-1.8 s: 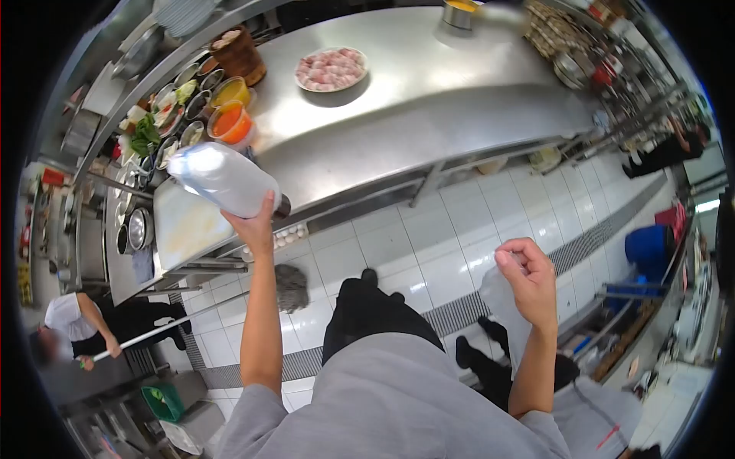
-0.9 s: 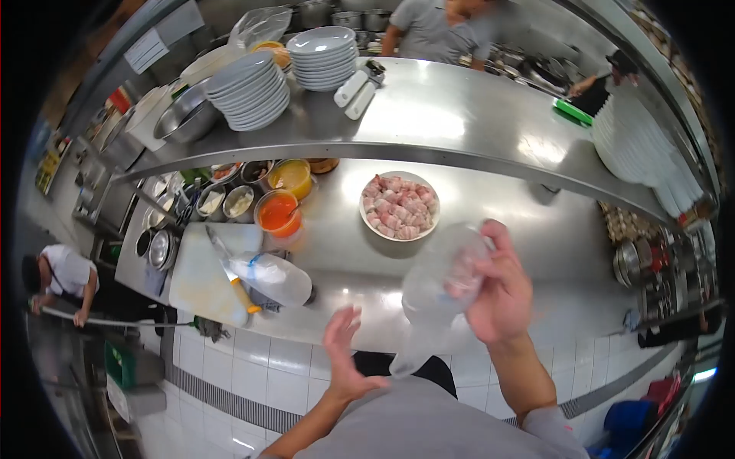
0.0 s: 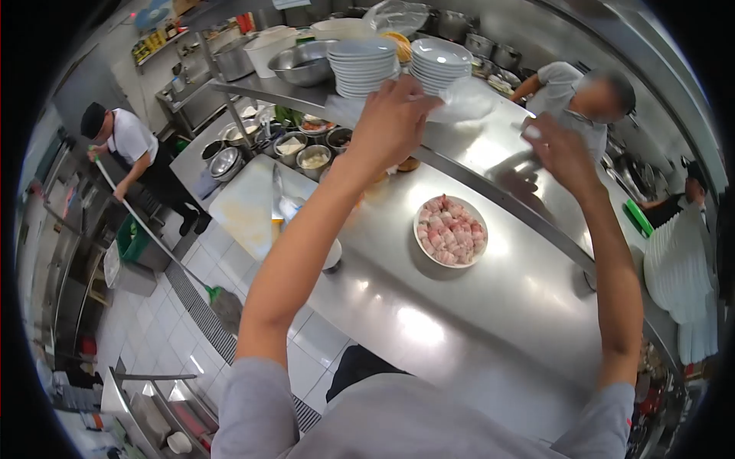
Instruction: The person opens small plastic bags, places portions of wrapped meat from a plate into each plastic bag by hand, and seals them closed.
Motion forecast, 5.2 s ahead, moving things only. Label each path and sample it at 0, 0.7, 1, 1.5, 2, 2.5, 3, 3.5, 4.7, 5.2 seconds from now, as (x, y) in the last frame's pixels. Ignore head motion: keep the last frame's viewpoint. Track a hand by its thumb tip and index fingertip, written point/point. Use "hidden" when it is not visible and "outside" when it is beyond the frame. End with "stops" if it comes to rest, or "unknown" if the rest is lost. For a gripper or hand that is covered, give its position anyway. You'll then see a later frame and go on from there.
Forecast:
white pack of plastic bags: (294, 213) (294, 213) (294, 213) (306, 232) (324, 234) (321, 234) (321, 234) (321, 234) (321, 234) (346, 211)
large clear plastic bag: (454, 101) (392, 128) stops
small clear plastic bag: hidden hidden hidden hidden (281, 174) (424, 308) (414, 293) (406, 308) (349, 308) (365, 260)
left hand: (418, 115)/(436, 101) (325, 162)/(314, 118) (271, 239)/(243, 204) (345, 267)/(307, 245) (348, 264)/(318, 244) (401, 326)/(394, 289) (404, 292)/(399, 308) (398, 299)/(390, 300) (353, 300)/(337, 286) (371, 242)/(332, 227)
right hand: (525, 141)/(523, 125) (483, 142)/(469, 118) (482, 136)/(473, 112) (311, 222)/(322, 218) (297, 147)/(301, 142) (448, 274)/(440, 280) (406, 320)/(410, 310) (420, 306)/(421, 297) (457, 262)/(465, 257) (461, 263)/(469, 253)

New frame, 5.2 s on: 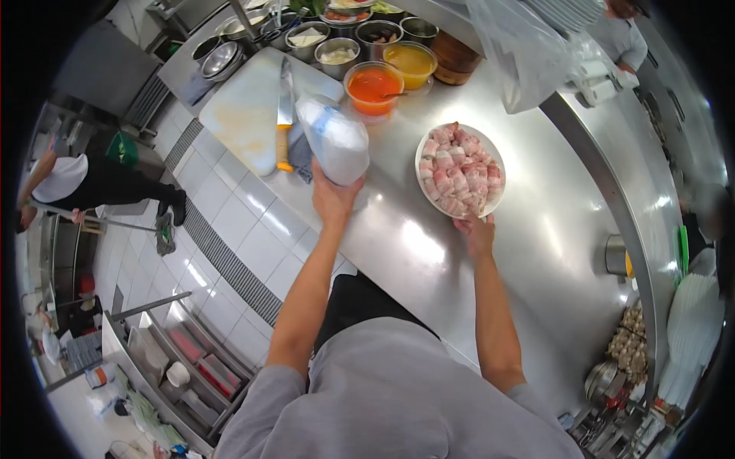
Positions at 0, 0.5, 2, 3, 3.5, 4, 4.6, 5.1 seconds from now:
white pack of plastic bags: (334, 139) (387, 130) (396, 131) stops
small clear plastic bag: (354, 197) (388, 191) (310, 173) (405, 221) (406, 217) (403, 213) (409, 212) (412, 212)
left hand: (363, 176)/(317, 154) (400, 173)/(365, 141) (308, 140)/(304, 131) (381, 223)/(385, 214) (386, 219)/(395, 203) (387, 221)/(396, 208) (394, 223)/(401, 211) (400, 222)/(406, 210)
right hand: (468, 212)/(480, 201) (472, 210)/(480, 201) (468, 206)/(477, 194) (416, 223)/(423, 213) (442, 206)/(455, 192) (437, 179)/(445, 161) (438, 185)/(439, 173) (443, 190)/(436, 166)

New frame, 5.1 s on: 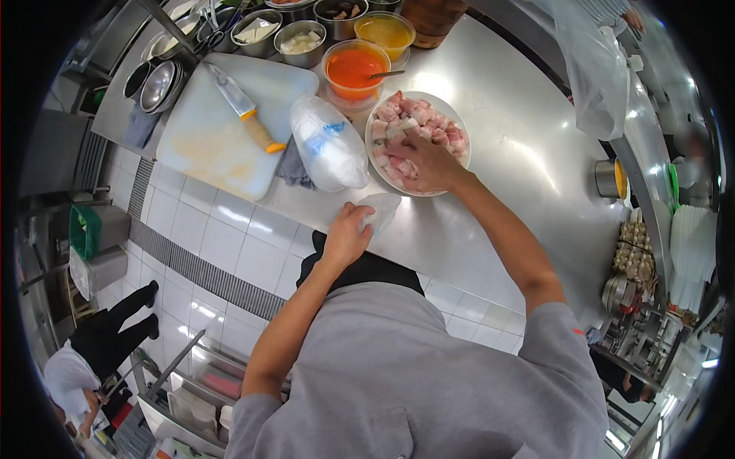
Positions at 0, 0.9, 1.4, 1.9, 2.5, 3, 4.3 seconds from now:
small clear plastic bag: (379, 212) (385, 207) (369, 216) (350, 220) (362, 213) (362, 213) (348, 219)
handful of wrapped meat: (404, 142) (423, 137) (370, 209) hidden hidden hidden hidden
left hand: (369, 227)/(371, 213) (377, 224)/(372, 194) (374, 223)/(364, 193) (354, 231)/(347, 195) (355, 228)/(349, 192) (354, 229)/(348, 196) (344, 235)/(341, 198)
right hand: (406, 177)/(391, 153) (416, 153)/(410, 131) (368, 217)/(362, 198) (357, 228)/(350, 211) (426, 193)/(414, 179) (429, 181)/(417, 163) (347, 232)/(350, 205)

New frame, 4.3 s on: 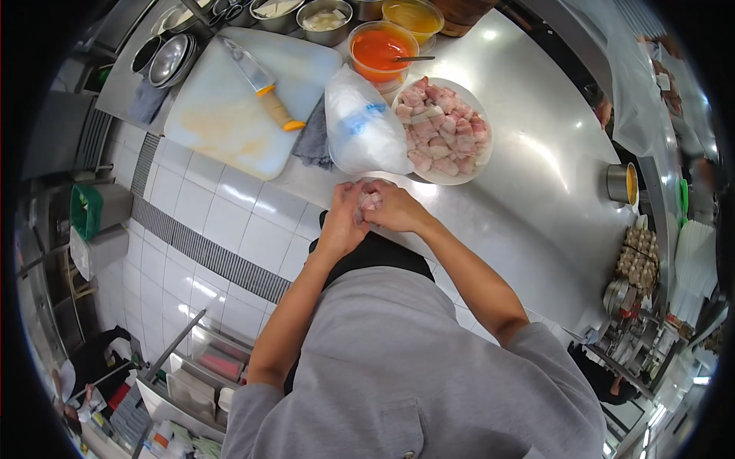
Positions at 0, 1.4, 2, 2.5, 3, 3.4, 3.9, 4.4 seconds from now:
small clear plastic bag: (367, 203) (378, 200) (382, 199) (385, 205) (391, 202) (387, 206) (392, 210) (413, 205)
handful of wrapped meat: hidden (425, 122) (425, 182) (386, 202) hidden hidden hidden hidden
left hand: (362, 219)/(362, 181) (369, 203)/(373, 183) (368, 202)/(379, 181) (375, 201)/(389, 180) (378, 200)/(394, 183) (367, 202)/(384, 187) (370, 206)/(383, 194) (413, 213)/(412, 195)
right hand: (367, 216)/(370, 189) (419, 130)/(421, 118) (425, 182)/(429, 165) (384, 200)/(392, 189) (396, 201)/(404, 198) (400, 199)/(414, 194) (420, 203)/(426, 195) (427, 212)/(426, 187)

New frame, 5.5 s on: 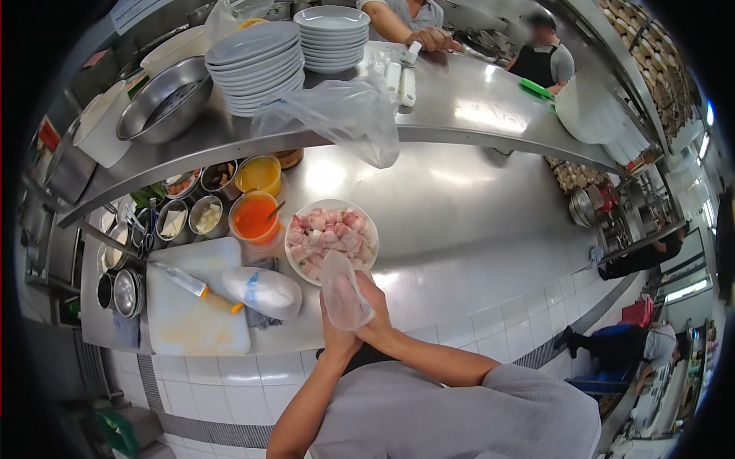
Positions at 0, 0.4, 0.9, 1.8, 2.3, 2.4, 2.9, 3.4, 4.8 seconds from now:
small clear plastic bag: (345, 296) (360, 315) (388, 335) (359, 313) (363, 319) (365, 320) (367, 315) (379, 309) (321, 312)
left hand: (369, 313)/(356, 286) (353, 310)/(354, 292) (383, 316)/(402, 290) (358, 320)/(336, 296) (360, 317)/(342, 284) (358, 316)/(348, 284) (353, 309)/(351, 293) (367, 315)/(361, 307) (303, 302)/(262, 296)
right hand: (336, 304)/(339, 278) (356, 257)/(358, 277) (365, 285)/(360, 286) (364, 320)/(356, 317) (360, 315)/(348, 302) (360, 314)/(350, 302) (358, 303)/(358, 300) (364, 318)/(362, 309) (240, 272)/(238, 265)

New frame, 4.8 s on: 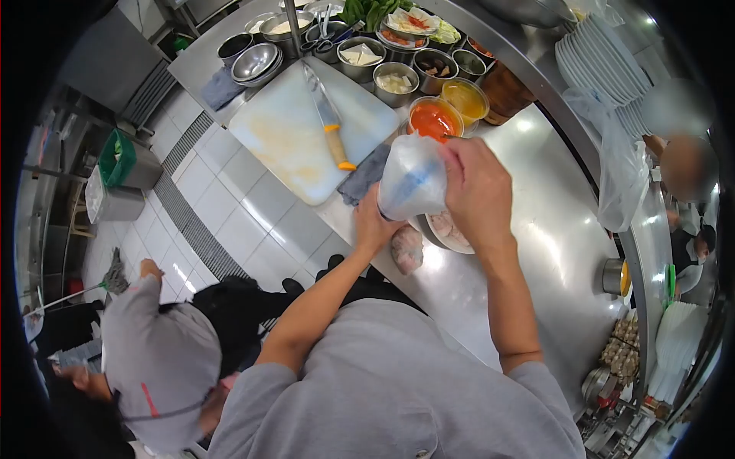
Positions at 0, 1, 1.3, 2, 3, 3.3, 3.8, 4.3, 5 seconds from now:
small clear plastic bag: hidden (489, 272) (464, 283) (426, 271) (442, 268) (447, 275) (434, 290) (453, 291) (456, 275)
handful of wrapped meat: hidden hidden hidden hidden hidden hidden (485, 211) (482, 206) (481, 258)
left hand: (408, 222)/(385, 182) (457, 294)/(466, 268) (451, 265)/(448, 266) (411, 251)/(407, 264) (421, 269)/(434, 259) (423, 283)/(437, 269) (411, 296)/(423, 279) (439, 291)/(445, 277) (446, 280)/(447, 260)
right hand: (442, 156)/(447, 150) (538, 224)/(528, 222) (498, 265)/(503, 258) (432, 281)/(433, 263) (448, 275)/(451, 264) (462, 272)/(462, 260) (477, 218)/(487, 200) (477, 209)/(482, 197) (484, 243)/(476, 238)

